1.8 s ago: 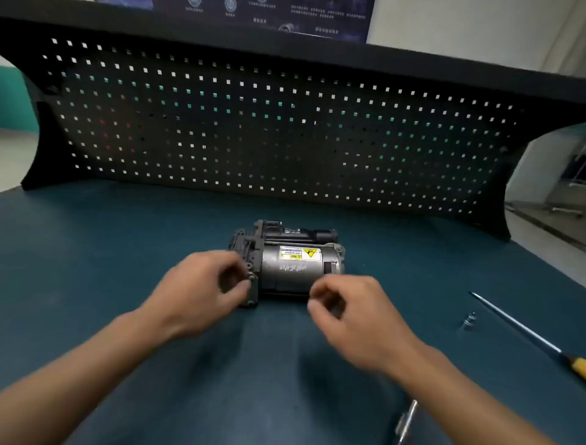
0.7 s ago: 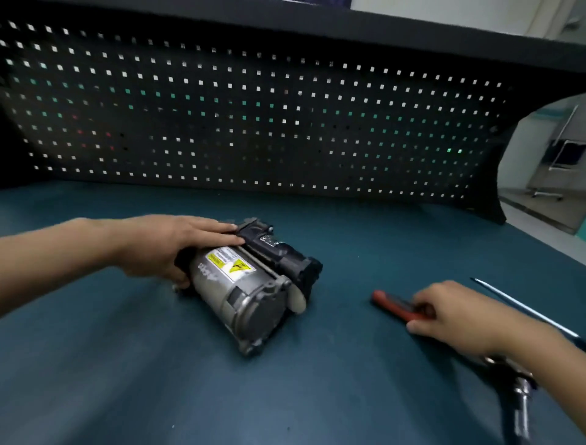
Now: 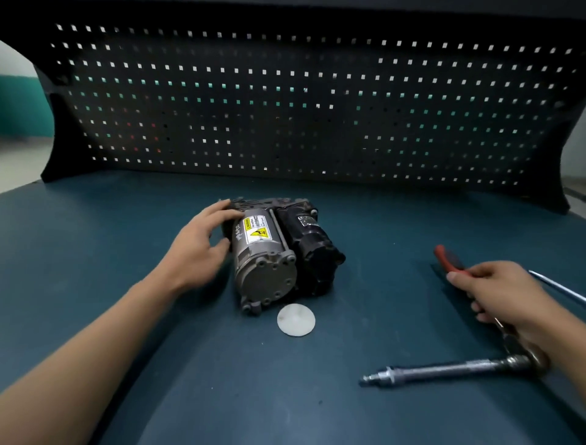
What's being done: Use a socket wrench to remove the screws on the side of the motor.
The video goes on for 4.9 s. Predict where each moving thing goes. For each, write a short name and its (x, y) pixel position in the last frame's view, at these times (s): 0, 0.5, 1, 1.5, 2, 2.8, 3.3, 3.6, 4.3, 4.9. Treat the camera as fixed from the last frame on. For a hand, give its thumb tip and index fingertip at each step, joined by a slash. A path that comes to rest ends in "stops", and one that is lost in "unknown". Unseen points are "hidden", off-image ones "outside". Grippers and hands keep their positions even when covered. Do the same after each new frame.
grey and black motor with yellow label: (279, 252) (279, 252) (279, 252) (279, 252) (279, 252) (283, 240) (287, 273) (263, 252) (270, 261) (264, 250)
red-handled socket wrench with extension bar: (478, 366) (447, 350) (445, 351) (443, 353) (440, 353) (440, 354) (445, 353) (446, 354) (462, 353) (422, 350)
white round disc: (296, 319) (296, 319) (296, 319) (222, 282) (178, 260) (170, 267) stops
left hand: (223, 239)/(243, 213) (270, 248)/(270, 219) (320, 305)/(318, 276) (290, 307)/(298, 312) (177, 266)/(182, 262) (293, 239)/(247, 234) (241, 271)/(261, 233) (252, 204)/(261, 179) (346, 310)/(331, 239) (216, 291)/(285, 242)
right hand: (446, 275)/(453, 284) (447, 265)/(452, 271) (446, 264)/(447, 270) (441, 266)/(445, 272) (437, 266)/(443, 274) (437, 267)/(442, 275) (447, 263)/(450, 269) (445, 263)/(449, 269) (452, 255)/(457, 257) (439, 246)/(439, 250)

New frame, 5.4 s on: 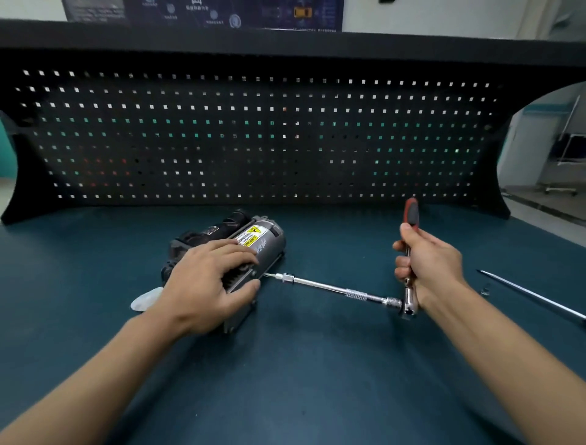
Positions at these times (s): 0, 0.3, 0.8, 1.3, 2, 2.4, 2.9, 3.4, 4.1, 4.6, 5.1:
red-handled socket wrench with extension bar: (359, 295) (351, 296) (365, 297) (366, 287) (372, 270) stops
left hand: (257, 280)/(260, 262) (261, 282)/(257, 266) (285, 279)/(268, 274) (304, 273)/(290, 276) (320, 257)/(307, 256) (320, 259)/(305, 258) (320, 258)/(308, 258) (318, 261)/(305, 260) (321, 266)/(312, 264) (322, 260)/(313, 273) (322, 259)/(314, 272)
right hand: (399, 224)/(397, 227) (390, 225)/(388, 230) (394, 233)/(395, 239) (390, 230)/(384, 221) (390, 235)/(400, 256) (390, 239)/(410, 262) (392, 238)/(401, 256) (382, 248)/(395, 264) (387, 243)/(406, 260) (386, 230)/(395, 247) (385, 250)/(397, 256)

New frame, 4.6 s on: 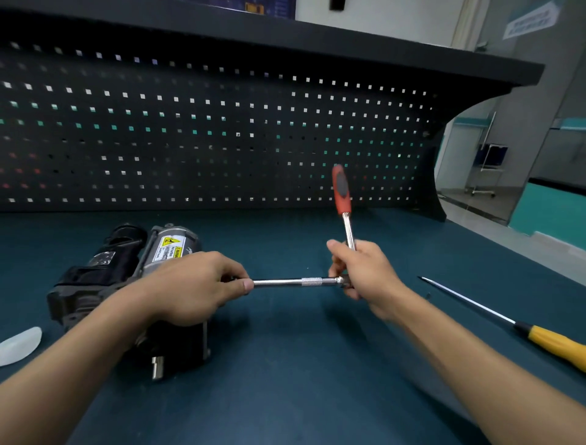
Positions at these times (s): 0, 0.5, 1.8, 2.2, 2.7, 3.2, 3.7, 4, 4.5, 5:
right hand: (328, 240)/(336, 260) (324, 265)/(338, 271) (328, 253)/(346, 270) (323, 254)/(341, 270) (319, 264)/(350, 277) (333, 237)/(342, 267) (340, 243)/(335, 284) (333, 245)/(345, 277) (324, 269)/(349, 281) (331, 247)/(352, 280)

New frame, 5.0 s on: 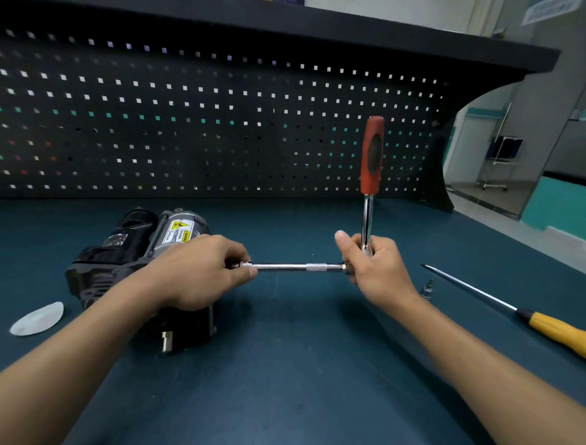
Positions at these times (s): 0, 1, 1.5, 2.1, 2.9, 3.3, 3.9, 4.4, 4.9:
left hand: (258, 265)/(244, 274) (258, 267)/(243, 270) (257, 266)/(246, 270) (257, 267)/(247, 280) (256, 270)/(246, 277) (255, 272)/(245, 272) (252, 277)/(250, 266) (250, 270)/(249, 268) (251, 262)/(251, 265)
right hand: (335, 232)/(356, 263) (328, 254)/(351, 268) (330, 249)/(348, 265) (339, 231)/(341, 265) (327, 249)/(353, 268) (326, 249)/(349, 268) (333, 242)/(342, 261) (342, 215)/(336, 257) (337, 241)/(357, 259)

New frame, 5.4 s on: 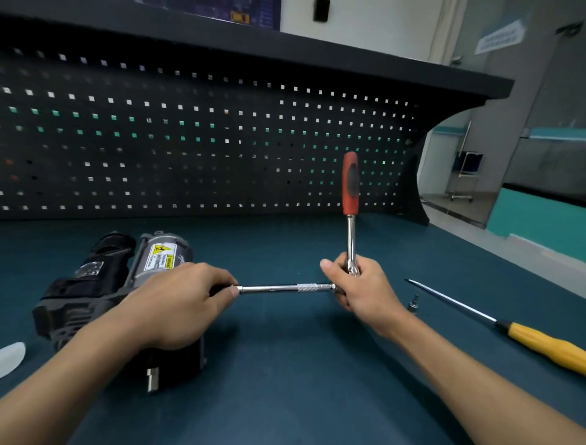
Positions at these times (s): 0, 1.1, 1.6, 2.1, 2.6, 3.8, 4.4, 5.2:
left hand: (241, 282)/(235, 293) (245, 282)/(228, 298) (245, 282)/(229, 295) (244, 285)/(229, 293) (244, 281)/(224, 296) (242, 281)/(229, 293) (242, 281)/(224, 295) (242, 280)/(222, 297)
right hand: (319, 261)/(344, 280) (325, 256)/(331, 285) (319, 267)/(341, 288) (316, 270)/(334, 285) (320, 267)/(332, 282) (316, 270)/(336, 284) (319, 264)/(331, 280) (325, 250)/(332, 289)

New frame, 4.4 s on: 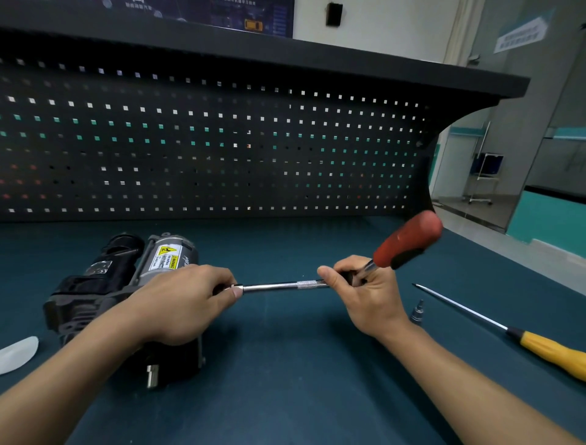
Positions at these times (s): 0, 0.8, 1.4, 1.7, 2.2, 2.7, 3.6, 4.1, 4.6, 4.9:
left hand: (243, 282)/(225, 296) (242, 281)/(222, 298) (243, 284)/(231, 293) (244, 293)/(230, 296) (246, 287)/(235, 301) (255, 281)/(240, 303) (257, 291)/(239, 306) (254, 284)/(235, 303) stops
right hand: (321, 267)/(332, 283) (327, 253)/(334, 293) (319, 264)/(341, 288) (320, 262)/(343, 280) (325, 255)/(344, 282) (326, 234)/(339, 265) (317, 266)/(338, 290) (315, 262)/(340, 284) (318, 265)/(332, 286) (320, 262)/(335, 293)

